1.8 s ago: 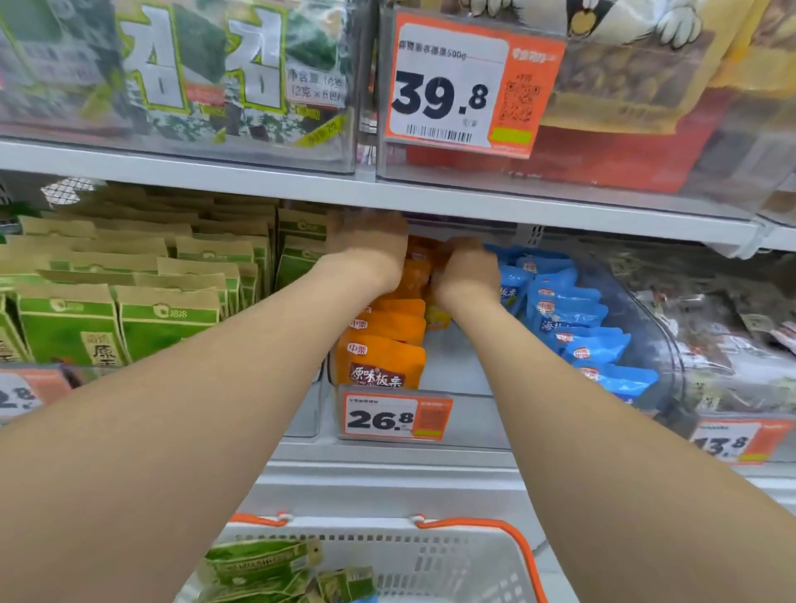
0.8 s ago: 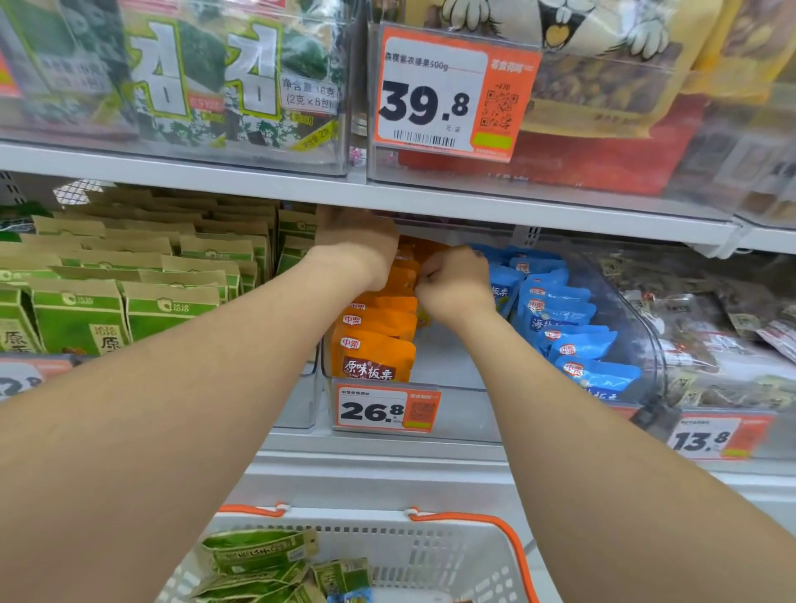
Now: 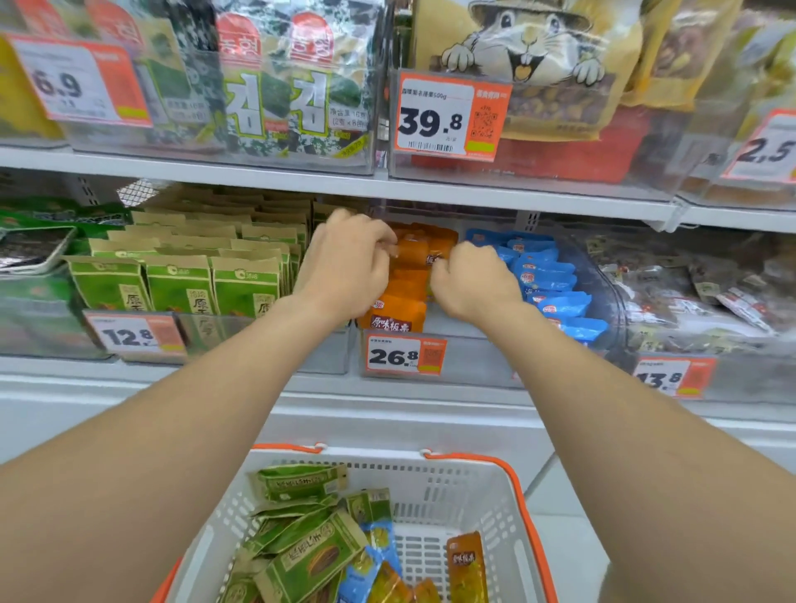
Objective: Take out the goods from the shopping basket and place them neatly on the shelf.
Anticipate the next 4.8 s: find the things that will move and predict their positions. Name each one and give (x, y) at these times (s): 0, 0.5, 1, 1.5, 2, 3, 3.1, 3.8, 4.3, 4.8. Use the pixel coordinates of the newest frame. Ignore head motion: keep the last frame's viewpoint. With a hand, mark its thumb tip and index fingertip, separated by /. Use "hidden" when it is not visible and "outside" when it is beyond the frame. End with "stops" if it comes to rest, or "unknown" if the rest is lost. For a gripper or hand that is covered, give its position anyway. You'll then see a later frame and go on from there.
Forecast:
green sunflower seed packet: (298, 482) (298, 482) (298, 482) (328, 487) (339, 469) (324, 311) (330, 260) (328, 279) (332, 277) (324, 262)
left hand: (379, 246)/(392, 243) (320, 470)/(308, 474) (279, 551)/(332, 514) (313, 520)/(321, 507) (321, 432)/(310, 419) (291, 221)/(286, 262) (263, 212)/(271, 240) (310, 300)/(278, 246) (296, 303)/(276, 250) (295, 305)/(273, 252)
right hand: (445, 261)/(455, 275) (363, 486)/(367, 497) (384, 514)/(385, 527) (388, 504)/(388, 512) (321, 468)/(355, 423) (300, 295)/(319, 249) (308, 258)/(323, 223) (313, 273)/(304, 244) (339, 276)/(331, 243) (323, 268)/(342, 220)

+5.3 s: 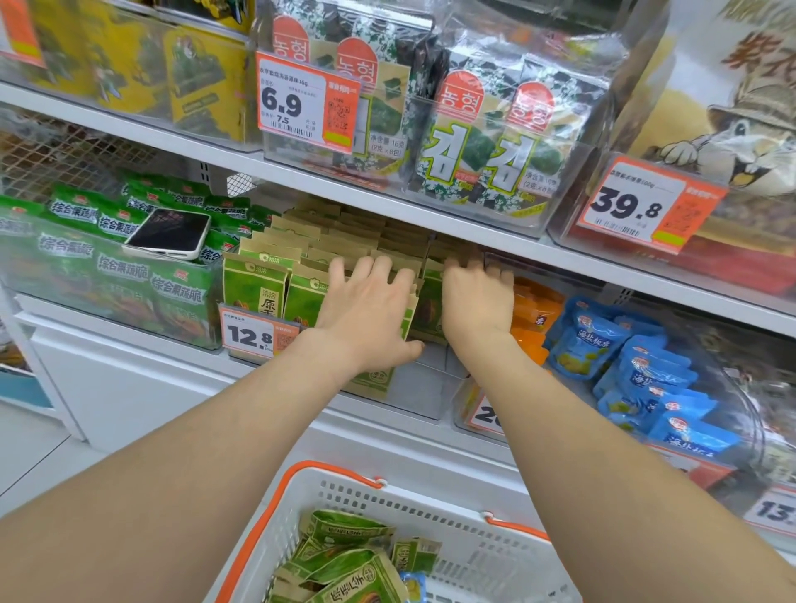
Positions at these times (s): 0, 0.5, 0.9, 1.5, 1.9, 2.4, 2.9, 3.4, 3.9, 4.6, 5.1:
green sunflower seed packet: (338, 564) (338, 564) (338, 564) (338, 564) (338, 564) (364, 574) (400, 553) (427, 506) (460, 418) (456, 415) (473, 300)
left hand: (425, 343)/(405, 279) (424, 345)/(405, 280) (422, 347)/(408, 272) (397, 500)/(404, 478) (322, 588)/(324, 588) (358, 585)/(360, 580) (403, 520)/(402, 503) (444, 465)/(439, 469) (403, 385)/(433, 423) (447, 431)/(461, 410) (389, 361)/(404, 282)
right hand: (462, 307)/(458, 276) (446, 333)/(444, 287) (444, 326)/(452, 308) (454, 498)/(448, 496) (461, 566)/(455, 570) (457, 548)/(441, 545) (415, 539)/(422, 520) (452, 465)/(445, 471) (466, 444)/(466, 432) (495, 417)/(493, 392) (514, 301)/(512, 282)

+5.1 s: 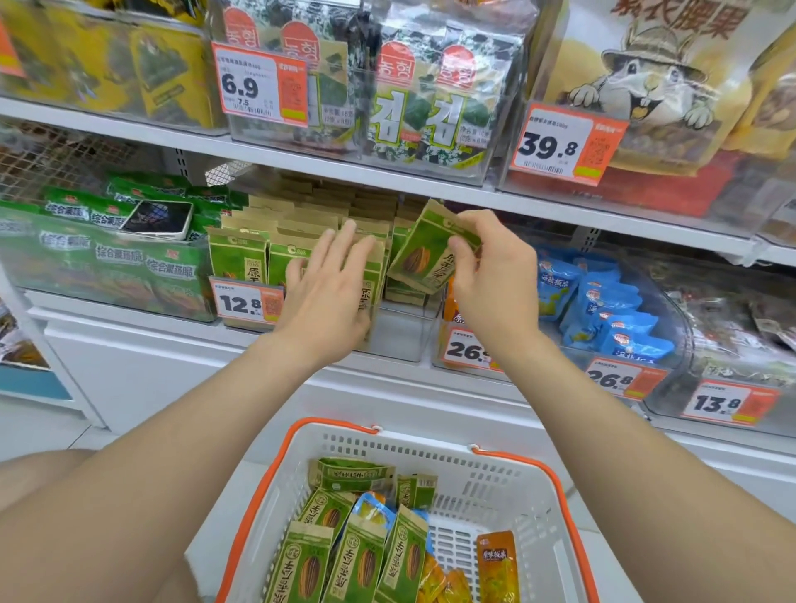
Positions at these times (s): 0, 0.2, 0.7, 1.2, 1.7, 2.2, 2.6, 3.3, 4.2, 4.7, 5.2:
green sunflower seed packet: (432, 249) (412, 274) (408, 267) (403, 267) (403, 259) stops
orange chestnut pouch: (498, 567) (498, 567) (498, 567) (498, 567) (498, 567) (498, 567) (497, 577) (487, 581) (563, 286) (525, 291) (501, 287)
left hand: (363, 309)/(368, 237) (366, 301)/(360, 233) (365, 300)/(360, 240) (361, 302)/(353, 240) (405, 388)/(405, 381) (391, 518)/(388, 520) (397, 531)/(393, 542) (407, 525)/(402, 525) (497, 337)/(490, 315) (516, 320)/(469, 270) (515, 320)/(469, 270)
right hand: (459, 240)/(456, 224) (429, 257)/(433, 247) (431, 265)/(430, 244) (418, 267)/(422, 247) (442, 420)/(434, 420) (501, 555)/(490, 548) (518, 573)/(503, 553) (493, 553)/(474, 536) (606, 279)/(587, 251) (549, 282)/(548, 264) (518, 278)/(513, 263)

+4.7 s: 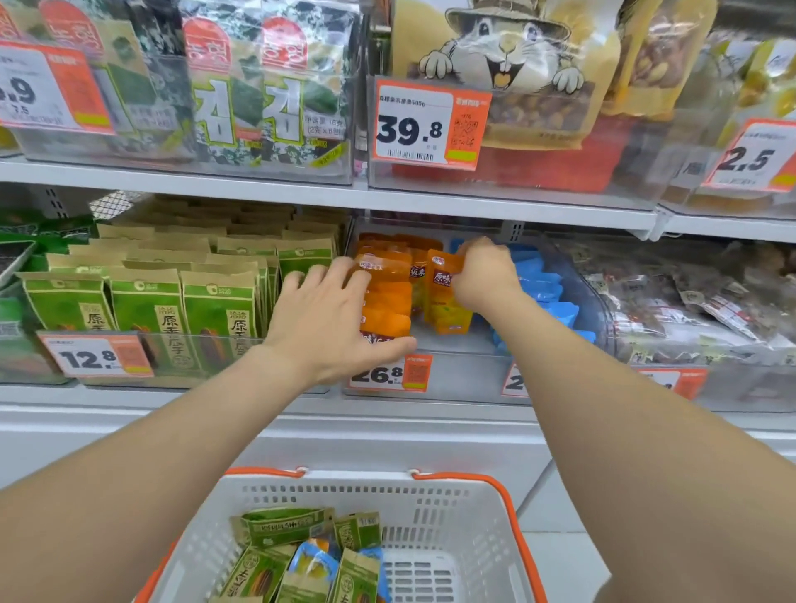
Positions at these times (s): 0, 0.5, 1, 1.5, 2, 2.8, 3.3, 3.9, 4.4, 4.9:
orange chestnut pouch: (446, 293) (424, 291) stops
orange chestnut pouch: outside outside outside outside outside outside (421, 569) (415, 513) (434, 394) (457, 311)
left hand: (415, 335)/(366, 281) (416, 335)/(368, 282) (392, 339)/(361, 272) (357, 490)/(353, 472) outside outside (391, 554)/(403, 549) (408, 487)/(407, 481) (409, 364)/(410, 344) (414, 328)/(379, 302)
right hand: (465, 282)/(464, 262) (435, 281)/(430, 265) (447, 298)/(455, 289) (403, 406)/(405, 411) (448, 593)/(439, 586) (440, 558)/(440, 563) (458, 543)/(459, 559) (420, 534)/(427, 519) (416, 369)/(426, 368) (475, 298)/(465, 276)

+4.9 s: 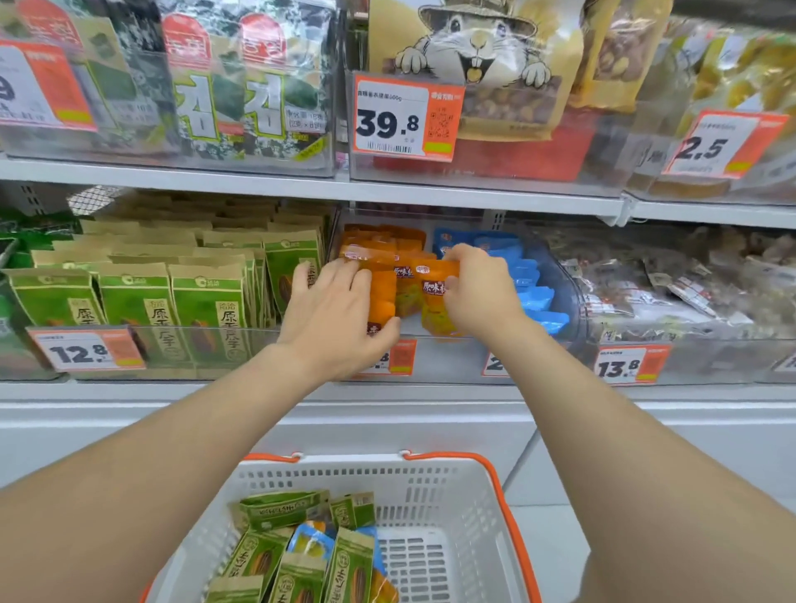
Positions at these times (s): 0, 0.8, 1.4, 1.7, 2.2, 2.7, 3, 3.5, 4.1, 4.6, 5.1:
orange chestnut pouch: (439, 296) (415, 292) stops
green sunflower seed packet: (298, 579) (298, 579) (298, 579) (298, 579) (294, 601) outside (342, 521) (310, 411) (287, 260) (288, 288) (285, 281)
left hand: (397, 313)/(364, 290) (405, 311)/(365, 270) (342, 413)/(336, 409) (307, 554)/(320, 537) outside (307, 593)/(316, 595) (350, 493)/(335, 489) (300, 363)/(303, 379) (226, 295)/(213, 251) (254, 299)/(236, 251) (258, 297)/(233, 251)
right hand: (455, 283)/(446, 263) (424, 294)/(440, 268) (388, 348)/(398, 351) (371, 482)/(372, 474) (376, 523)/(373, 531) (376, 515)/(364, 514) (369, 512)/(374, 497) (313, 408)/(320, 371) (299, 269)/(305, 236) (298, 281)/(302, 255) (295, 276)/(309, 246)

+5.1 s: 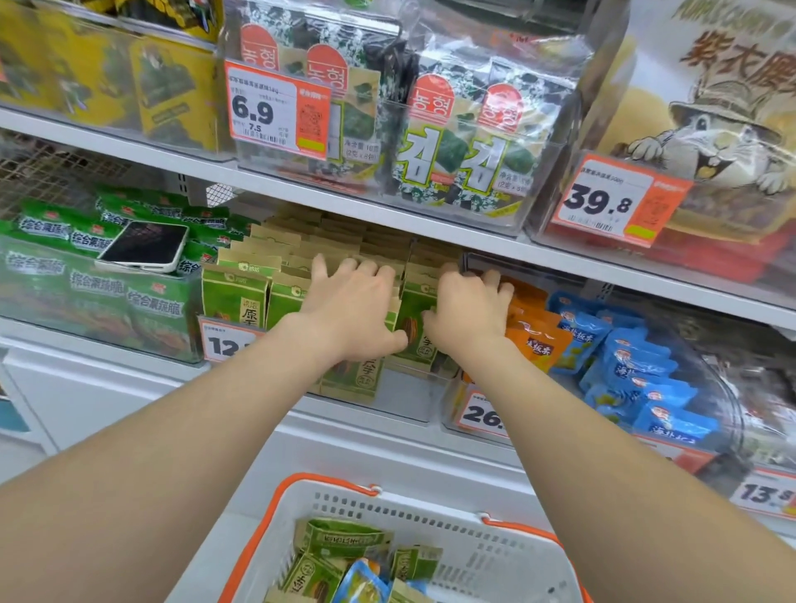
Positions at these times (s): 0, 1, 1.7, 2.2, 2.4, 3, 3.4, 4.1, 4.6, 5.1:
green sunflower seed packet: (419, 318) (432, 330) (432, 330) (432, 330) (432, 330) (432, 330) (432, 330) (432, 330) hidden hidden
green sunflower seed packet: (417, 562) (417, 562) (423, 565) (446, 569) (447, 553) (432, 562) (426, 500) (458, 306) (421, 327) (422, 325)
left hand: (407, 333)/(385, 281) (422, 536)/(411, 524) (382, 588)/(387, 566) (416, 537)/(425, 531) (423, 539)/(432, 543) (384, 588)/(418, 549) (445, 430)/(449, 432) (371, 342)/(382, 284) (353, 353)/(372, 290) (365, 360)/(372, 299)
right hand: (432, 316)/(449, 289) (482, 546)/(465, 536) (493, 553)/(475, 546) (491, 557)/(487, 570) (470, 550)/(468, 566) (455, 547)/(457, 497) (464, 456)/(453, 442) (490, 303)/(483, 300) (449, 324)/(442, 299) (437, 315)/(451, 280)

